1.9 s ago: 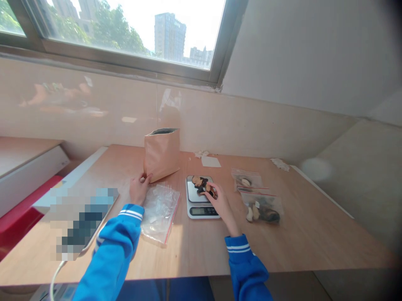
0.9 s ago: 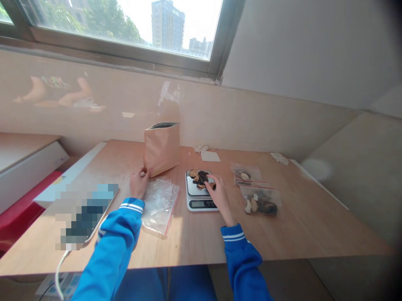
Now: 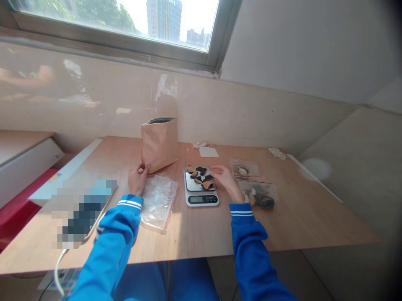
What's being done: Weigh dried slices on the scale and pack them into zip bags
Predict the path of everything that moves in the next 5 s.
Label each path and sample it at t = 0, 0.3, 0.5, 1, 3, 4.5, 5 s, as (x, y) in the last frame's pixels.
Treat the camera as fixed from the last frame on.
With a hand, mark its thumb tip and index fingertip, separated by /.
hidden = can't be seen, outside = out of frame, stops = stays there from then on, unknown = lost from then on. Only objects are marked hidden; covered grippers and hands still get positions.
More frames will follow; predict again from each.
brown paper pouch with red label: (160, 145) (160, 145) (160, 145) (163, 145) (170, 167) (168, 163) (175, 169)
left hand: (150, 166)/(148, 165) (149, 166)/(147, 164) (149, 166)/(147, 164) (149, 165)/(147, 164) (144, 170)/(142, 162) (140, 171)/(136, 166) (142, 171)/(139, 166)
right hand: (210, 169)/(213, 168) (211, 173)/(209, 171) (207, 186)/(206, 181) (214, 177)/(208, 176) (180, 166)/(167, 158) (191, 167)/(180, 172) unknown

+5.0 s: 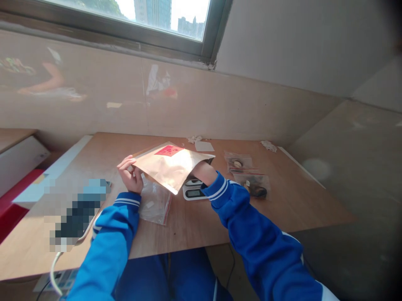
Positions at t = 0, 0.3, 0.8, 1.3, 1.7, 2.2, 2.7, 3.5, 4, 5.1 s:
brown paper pouch with red label: (171, 165) (164, 160) (161, 151) (145, 141) (148, 141) stops
clear zip bag with red seal: (155, 202) (155, 202) (155, 202) (155, 202) (155, 202) (155, 202) (155, 202) (155, 202) (155, 202) (169, 182)
dark oval dried slice: hidden hidden hidden hidden hidden hidden (212, 166) (213, 163) (217, 174) (227, 188)
left hand: (137, 168)/(134, 162) (138, 167)/(136, 160) (137, 161)/(133, 158) (136, 163)/(134, 162) (138, 163)/(136, 162) (138, 163)/(136, 163) (139, 162)/(136, 163) (138, 165)/(131, 158) (148, 171)/(149, 170) (159, 176)/(161, 185)

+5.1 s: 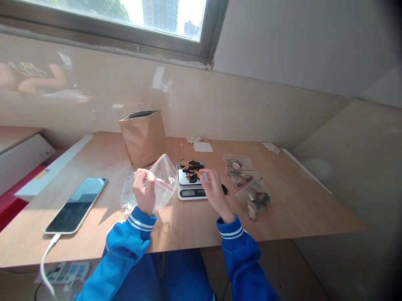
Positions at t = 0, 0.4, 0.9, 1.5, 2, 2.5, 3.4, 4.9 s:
bunch of dried slices: (192, 170) (193, 170) (193, 170) (191, 166) (192, 170) (186, 164) (158, 173) hidden
left hand: (150, 174)/(153, 183) (153, 175)/(159, 178) (154, 176)/(160, 180) (148, 177)/(157, 173) (148, 176)/(157, 179) (150, 178)/(157, 183) (145, 176)/(154, 171) unknown
right hand: (200, 179)/(196, 175) (191, 182)/(192, 178) (193, 176)/(195, 169) (191, 164)/(190, 161) (190, 173)/(189, 169) (191, 155)/(186, 158) (175, 155)/(174, 152) (160, 156)/(162, 171)

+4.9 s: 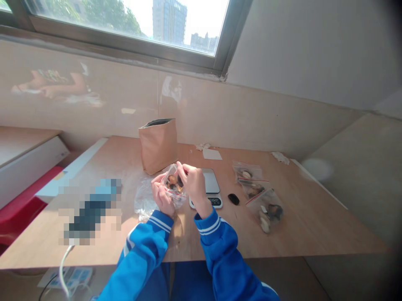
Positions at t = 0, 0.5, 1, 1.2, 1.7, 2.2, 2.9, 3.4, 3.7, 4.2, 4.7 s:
clear zip bag with red seal: hidden hidden (185, 187) (197, 200) (195, 207) (197, 211) (197, 210) (197, 211) (198, 211) (197, 215) (196, 215)
bunch of dried slices: hidden hidden (184, 191) (197, 205) (196, 209) (196, 213) (196, 213) (195, 214) (197, 214) (196, 217) (196, 219)
right hand: (177, 163)/(178, 178) (191, 171)/(186, 174) (201, 185)/(195, 185) (217, 193)/(209, 195) (215, 200)/(213, 200) (223, 202)/(214, 200) (220, 203)/(214, 202) (216, 203)/(215, 202) (215, 204)/(213, 201) (214, 204)/(212, 202) (208, 207)/(207, 201)

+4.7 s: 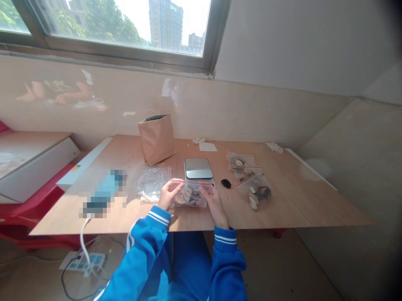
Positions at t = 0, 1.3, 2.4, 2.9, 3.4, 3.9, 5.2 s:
clear zip bag with red seal: (191, 194) (189, 195) (191, 195) (190, 195) (187, 195) (187, 197) (320, 193)
bunch of dried slices: (190, 197) (190, 199) (191, 198) (190, 199) (188, 198) (188, 201) (319, 196)
left hand: (184, 185)/(182, 182) (187, 188)/(185, 191) (188, 189)/(187, 189) (186, 188)/(186, 190) (186, 186)/(186, 187) (185, 188)/(183, 191) (170, 180)/(178, 188)
right hand: (201, 187)/(200, 184) (198, 188)/(198, 190) (192, 190)/(194, 192) (192, 191)/(191, 189) (189, 188)/(190, 189) (188, 189)/(189, 193) (333, 176)/(316, 167)

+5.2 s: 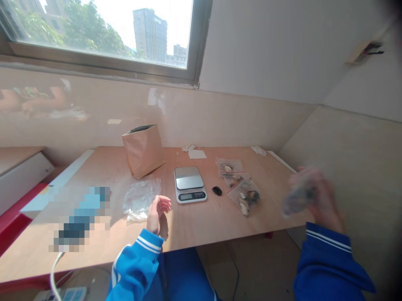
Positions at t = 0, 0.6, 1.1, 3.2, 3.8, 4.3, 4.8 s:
brown paper pouch with red label: (143, 151) (143, 151) (143, 151) (166, 180) (158, 172) (153, 166) (145, 151)
clear zip bag with red seal: (300, 196) (252, 197) (249, 194) stops
bunch of dried slices: (300, 199) (270, 197) (250, 196) stops
left hand: (159, 195)/(168, 202) (161, 196)/(168, 203) (162, 196)/(170, 204) (138, 173)/(139, 168) unknown
right hand: (309, 179)/(295, 171) (238, 194)/(245, 187) (217, 190)/(213, 186) unknown

